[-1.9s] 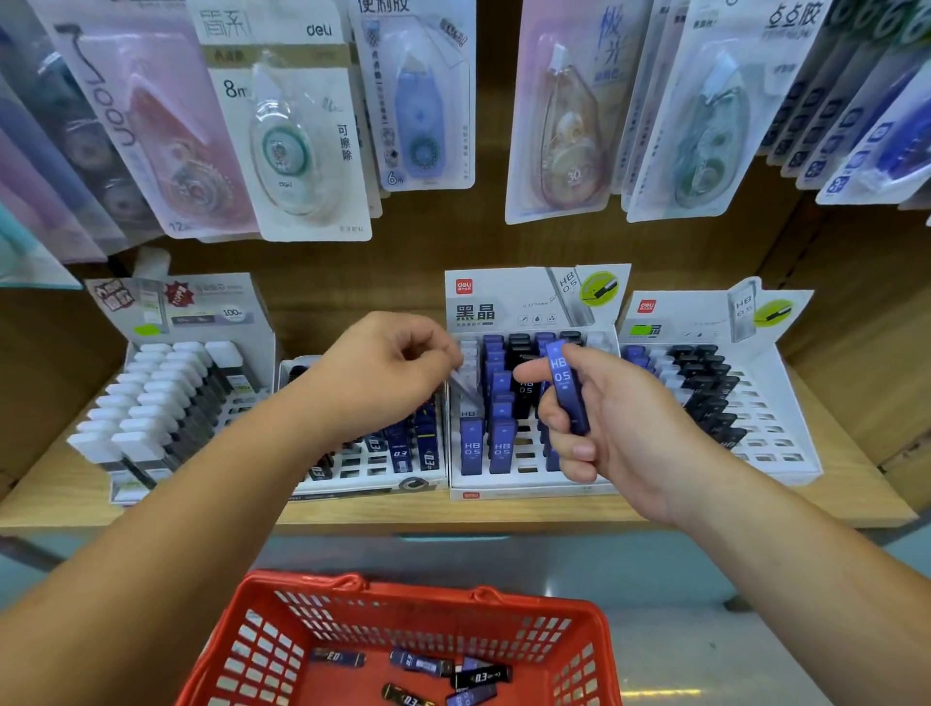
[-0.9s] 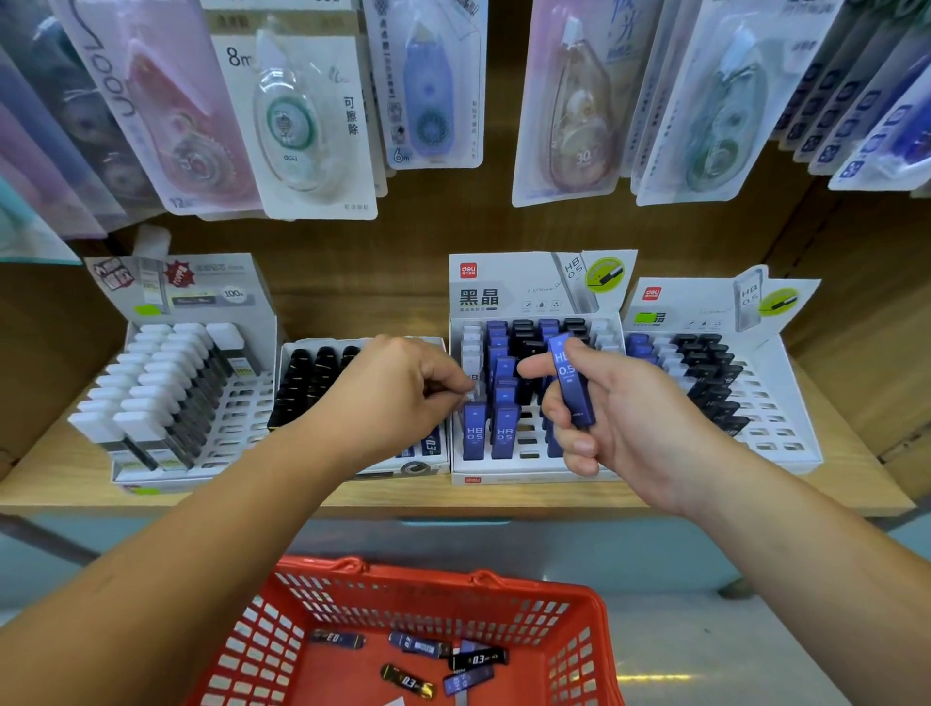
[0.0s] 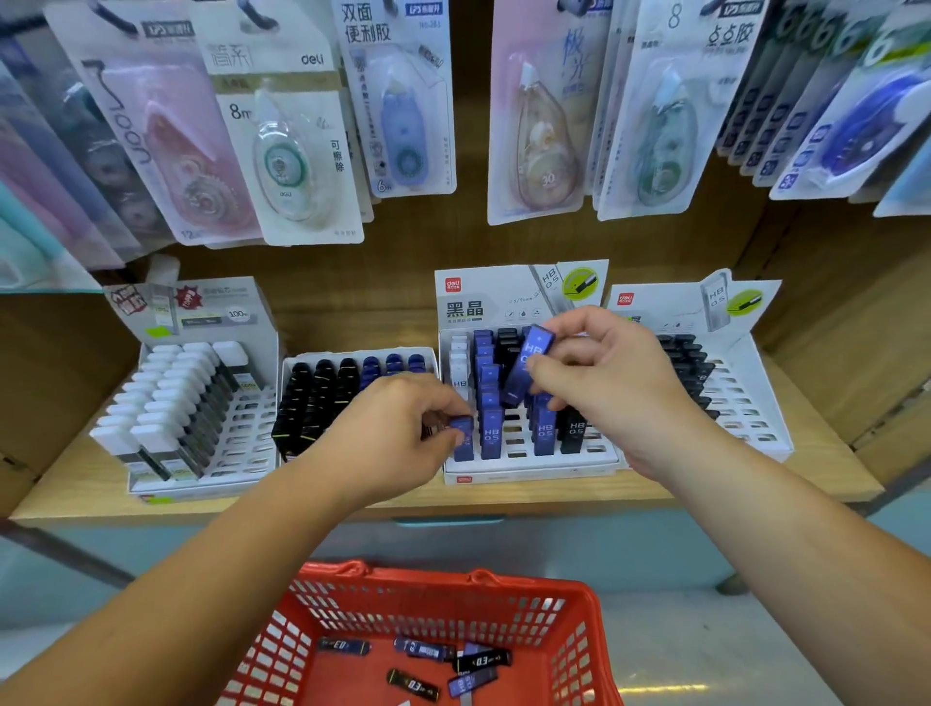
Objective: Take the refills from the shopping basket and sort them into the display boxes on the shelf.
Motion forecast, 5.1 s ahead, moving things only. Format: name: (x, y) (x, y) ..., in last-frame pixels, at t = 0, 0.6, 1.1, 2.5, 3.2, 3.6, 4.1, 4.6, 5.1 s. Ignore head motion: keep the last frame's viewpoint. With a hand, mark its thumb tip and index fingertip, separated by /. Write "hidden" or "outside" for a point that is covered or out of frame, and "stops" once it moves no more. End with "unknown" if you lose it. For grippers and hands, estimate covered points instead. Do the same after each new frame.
purple HB refill case: (527, 364) (470, 401) (464, 411) hidden hidden hidden hidden hidden hidden
clear lead refill case: (465, 697) (465, 697) (465, 697) (465, 697) (465, 697) (463, 697) outside (469, 662) (464, 678)
black 0.3 refill case: (483, 661) (483, 661) (483, 661) (483, 661) (483, 661) (483, 661) (483, 661) (481, 683) (478, 700)
dark blue 0.3 refill case: (345, 645) (345, 645) (345, 645) (345, 645) (345, 645) hidden hidden hidden outside
dark blue 0.3 refill case: (425, 649) (425, 649) (425, 649) (425, 649) (425, 649) (425, 649) (425, 649) (413, 675) (407, 687)
left hand: (456, 431)/(470, 418) (450, 429)/(454, 415) (449, 430)/(443, 419) (450, 427)/(458, 394) outside (346, 684)/(361, 651) (354, 687)/(364, 665) outside/(397, 667) outside/(387, 699)
right hand: (534, 363)/(534, 340) (472, 387)/(472, 381) (463, 396)/(457, 405) (513, 421)/(511, 414) (456, 688)/(473, 703) outside outside (468, 693)/(482, 663) outside/(480, 690)

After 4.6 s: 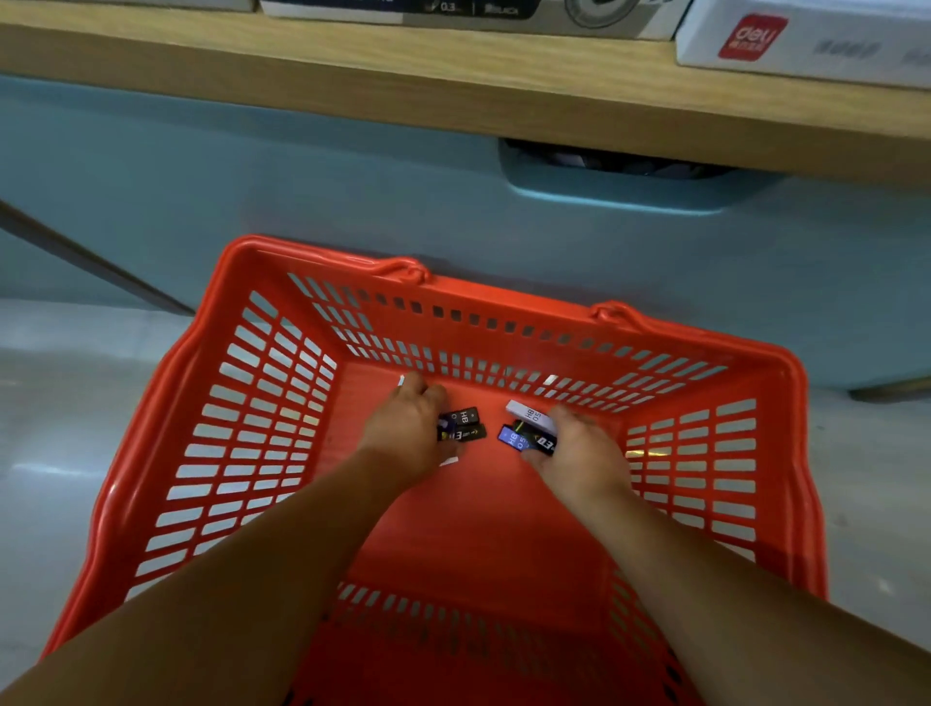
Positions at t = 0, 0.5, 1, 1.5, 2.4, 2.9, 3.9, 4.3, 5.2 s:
clear lead refill case: (529, 416) (520, 430) (553, 405) (546, 402) (647, 185) hidden hidden hidden hidden
purple HB refill case: (515, 438) (513, 443) (542, 429) (548, 424) (657, 246) outside hidden hidden outside
black 0.3 refill case: (540, 438) (533, 452) (556, 442) (559, 476) (895, 511) outside hidden hidden outside
black and gold refill case: (464, 434) (459, 440) (457, 454) (456, 456) (402, 251) hidden hidden hidden hidden
dark blue 0.3 refill case: hidden (432, 448) (427, 423) hidden hidden hidden hidden hidden hidden
dark blue 0.3 refill case: (458, 418) (453, 428) (445, 442) hidden hidden hidden hidden hidden hidden
left hand: (457, 448)/(440, 407) (437, 460)/(429, 435) (436, 426)/(424, 423) (465, 470)/(434, 440) (452, 353)/(450, 327) unknown
right hand: (526, 446)/(546, 421) (512, 456)/(537, 445) (528, 440)/(528, 438) (497, 438)/(521, 455) (593, 426)/(641, 435) unknown

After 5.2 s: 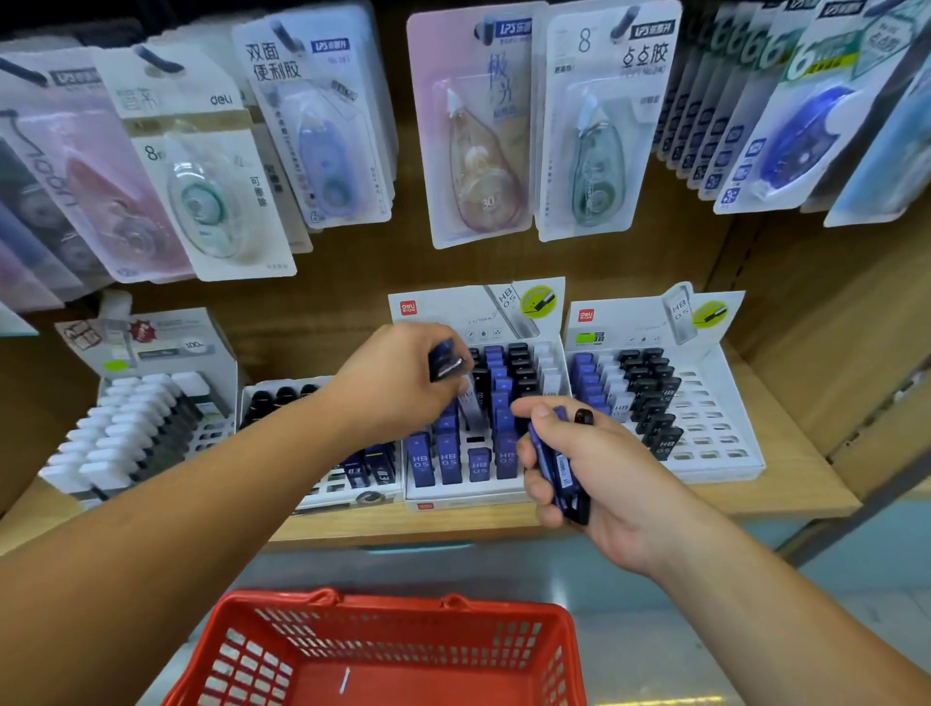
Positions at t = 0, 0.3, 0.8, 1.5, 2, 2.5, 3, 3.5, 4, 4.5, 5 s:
clear lead refill case: (416, 418) (416, 418) (416, 418) (416, 418) (416, 418) (418, 424) (394, 400) (402, 406) (412, 412) (423, 419) (450, 437)
clear lead refill case: hidden hidden hidden hidden hidden hidden (416, 417) (421, 425) (416, 412) (332, 482) (436, 470)
purple HB refill case: (547, 454) (553, 456) (546, 440) hidden hidden hidden (525, 425) (520, 426) (517, 422) (465, 441) (460, 498)
black 0.3 refill case: (580, 469) (586, 471) (563, 434) (503, 443) (501, 439) (505, 418) (566, 390) (549, 403) (549, 407) (494, 436) (483, 480)
black and gold refill case: (447, 365) (447, 359) (460, 376) (381, 411) (399, 399) (401, 412) (360, 359) (417, 393) (393, 366) (326, 405) (322, 438)
dark blue 0.3 refill case: hidden hidden hidden hidden hidden hidden hidden hidden hidden (294, 516) (304, 558)
dark blue 0.3 refill case: (441, 354) (441, 347) (454, 363) (373, 401) (391, 390) (398, 401) (349, 351) (348, 363) (346, 378) (345, 394) hidden
left hand: (466, 379)/(468, 369) (465, 376)/(466, 365) (471, 393)/(467, 385) (412, 431)/(414, 421) (415, 423)/(413, 422) (415, 432)/(414, 423) (388, 371)/(378, 369) (424, 418)/(420, 411) (414, 389)/(403, 385) (391, 418)/(395, 413) (387, 439)/(379, 451)
right hand: (529, 410)/(509, 406) (537, 415)/(516, 413) (493, 435)/(512, 446) (478, 447)/(476, 442) (477, 439)/(475, 440) (467, 420)/(470, 426) (524, 372)/(509, 368) (492, 402)/(484, 392) (479, 402)/(485, 386) (419, 439)/(424, 430) (406, 413)/(407, 447)

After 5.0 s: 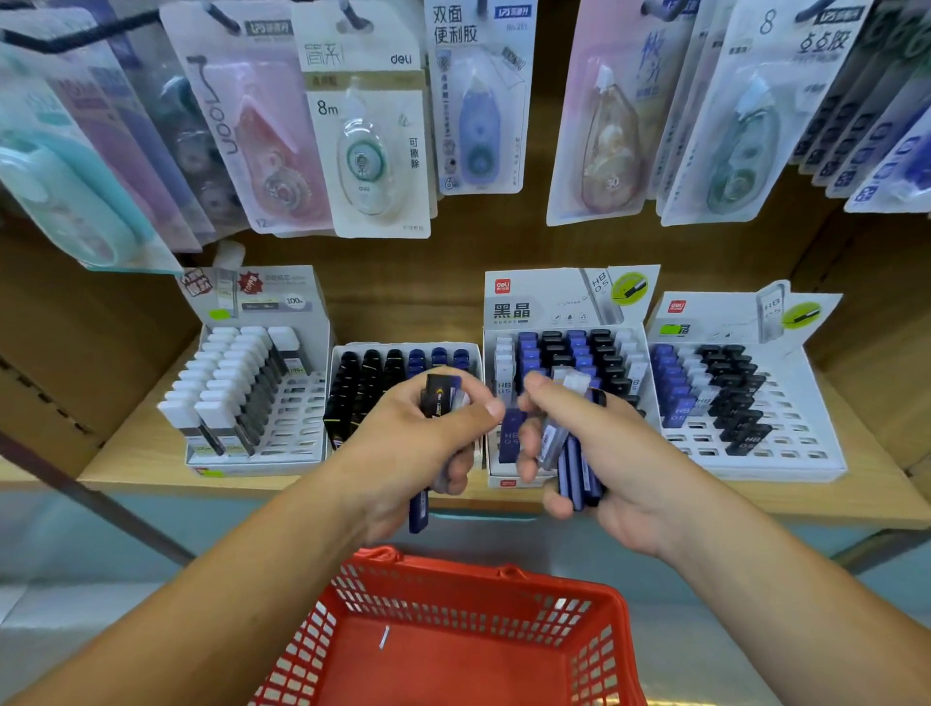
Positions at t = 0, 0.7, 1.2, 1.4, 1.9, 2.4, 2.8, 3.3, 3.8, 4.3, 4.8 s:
clear lead refill case: (561, 408) (728, 398) (724, 412) (723, 417) (730, 418) (736, 419) stops
clear lead refill case: (554, 437) (778, 471) (844, 486) (825, 467) (806, 426) (741, 425) (734, 431) stops
purple HB refill case: (570, 466) (798, 494) (877, 528) (858, 512) (864, 451) (846, 477) (839, 460) (836, 457) (779, 429) (714, 427) (705, 426)
purple HB refill case: hidden hidden hidden hidden hidden (866, 520) (856, 495) (871, 484) (812, 452) (817, 463) (790, 427)
purple HB refill case: hidden hidden hidden hidden hidden hidden (870, 516) (846, 503) (823, 490) (818, 495) (834, 480)
black 0.3 refill case: (595, 451) (814, 489) (902, 531) (888, 516) (895, 460) (880, 503) (888, 501) (888, 506) (832, 492) (833, 495) (846, 498)
black and gold refill case: (438, 397) (678, 333) (703, 377) (712, 387) (771, 365) (717, 373) (720, 390) (729, 402) (726, 352) (701, 386) (699, 393)
left hand: (499, 404)/(492, 414) (728, 345)/(690, 366) (706, 387)/(703, 390) (711, 396)/(707, 400) (814, 392)/(781, 409) (735, 396)/(718, 390) (731, 404)/(721, 398) (731, 422)/(723, 414) (768, 392)/(758, 386) (708, 408)/(698, 400) (689, 408)/(691, 406)
right hand: (522, 381)/(516, 414) (730, 421)/(730, 434) (821, 457)/(797, 452) (814, 463)/(791, 441) (793, 442)/(822, 441) (809, 443)/(794, 433) (818, 448)/(784, 431) (812, 440)/(799, 434) (763, 445)/(749, 433) (792, 411)/(751, 436) (779, 460)/(755, 443)

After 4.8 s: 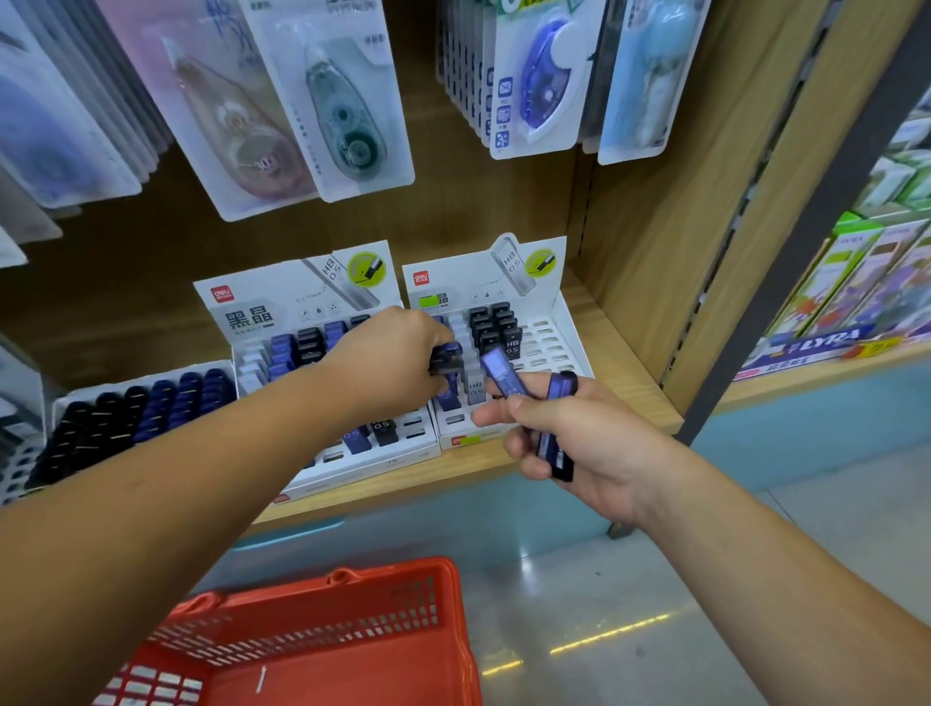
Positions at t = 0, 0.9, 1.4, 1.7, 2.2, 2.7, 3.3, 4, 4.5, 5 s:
purple HB refill case: (505, 376) (501, 377) (460, 380) (477, 377) (451, 402) stops
purple HB refill case: (554, 415) (566, 411) (535, 388) (554, 387) (554, 425) (553, 399) (513, 372) (531, 299) (524, 306) (527, 311)
black 0.3 refill case: (564, 429) (580, 430) (550, 394) (564, 424) (569, 428) (572, 419) (572, 419) (585, 402) (583, 382) (589, 381)
black and gold refill case: (445, 360) (452, 362) (406, 319) (405, 327) (425, 354) (436, 363) (462, 313) (513, 269) (528, 277) (537, 289)
dark blue 0.3 refill case: hidden hidden hidden (403, 306) hidden hidden (462, 299) hidden hidden hidden
left hand: (443, 376)/(436, 375) (451, 392)/(439, 382) (448, 348)/(442, 358) (459, 372)/(442, 350) (448, 379)/(445, 365) (445, 380)/(436, 379) (511, 322)/(486, 348) (518, 286)/(513, 284) (519, 289)/(513, 290) (521, 298)/(520, 298)
right hand: (506, 409)/(490, 398) (526, 400)/(520, 391) (490, 397)/(482, 377) (493, 387)/(500, 371) (524, 389)/(513, 381) (529, 389)/(519, 390) (530, 388)/(518, 385) (585, 355)/(552, 363) (583, 357)/(552, 353) (592, 355)/(559, 347)

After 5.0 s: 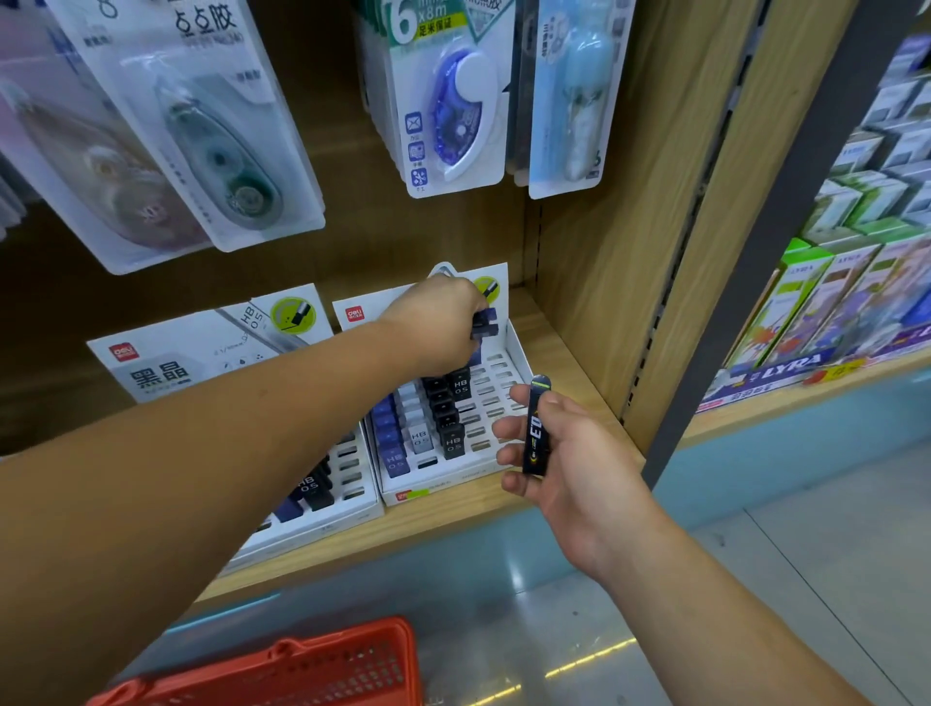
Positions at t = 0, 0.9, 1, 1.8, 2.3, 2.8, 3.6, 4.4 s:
black 0.3 refill case: (537, 428) (495, 415) (494, 420) (400, 461) (436, 442) (353, 508) (197, 529) (251, 486)
black and gold refill case: (484, 325) (425, 298) (390, 340) (280, 421) (296, 405) (196, 510) (108, 577) (203, 555)
dark blue 0.3 refill case: hidden hidden (370, 408) (323, 482) (375, 457) (337, 520) (177, 528) (242, 519)
dark blue 0.3 refill case: hidden hidden hidden hidden (282, 399) (214, 461) (79, 584) (176, 520)
left hand: (468, 335)/(466, 335) (469, 301)/(449, 334) (438, 289)/(431, 336) (264, 344)/(287, 380) (352, 415)/(356, 413) (261, 452)/(302, 492) (82, 623)/(115, 579) (84, 625)/(125, 621)
right hand: (540, 399)/(504, 392) (506, 412)/(475, 426) (506, 420)/(478, 435) (351, 490)/(348, 500) (393, 459)/(394, 466) (310, 485)/(296, 508) (113, 528)/(122, 543) (201, 474)/(189, 508)

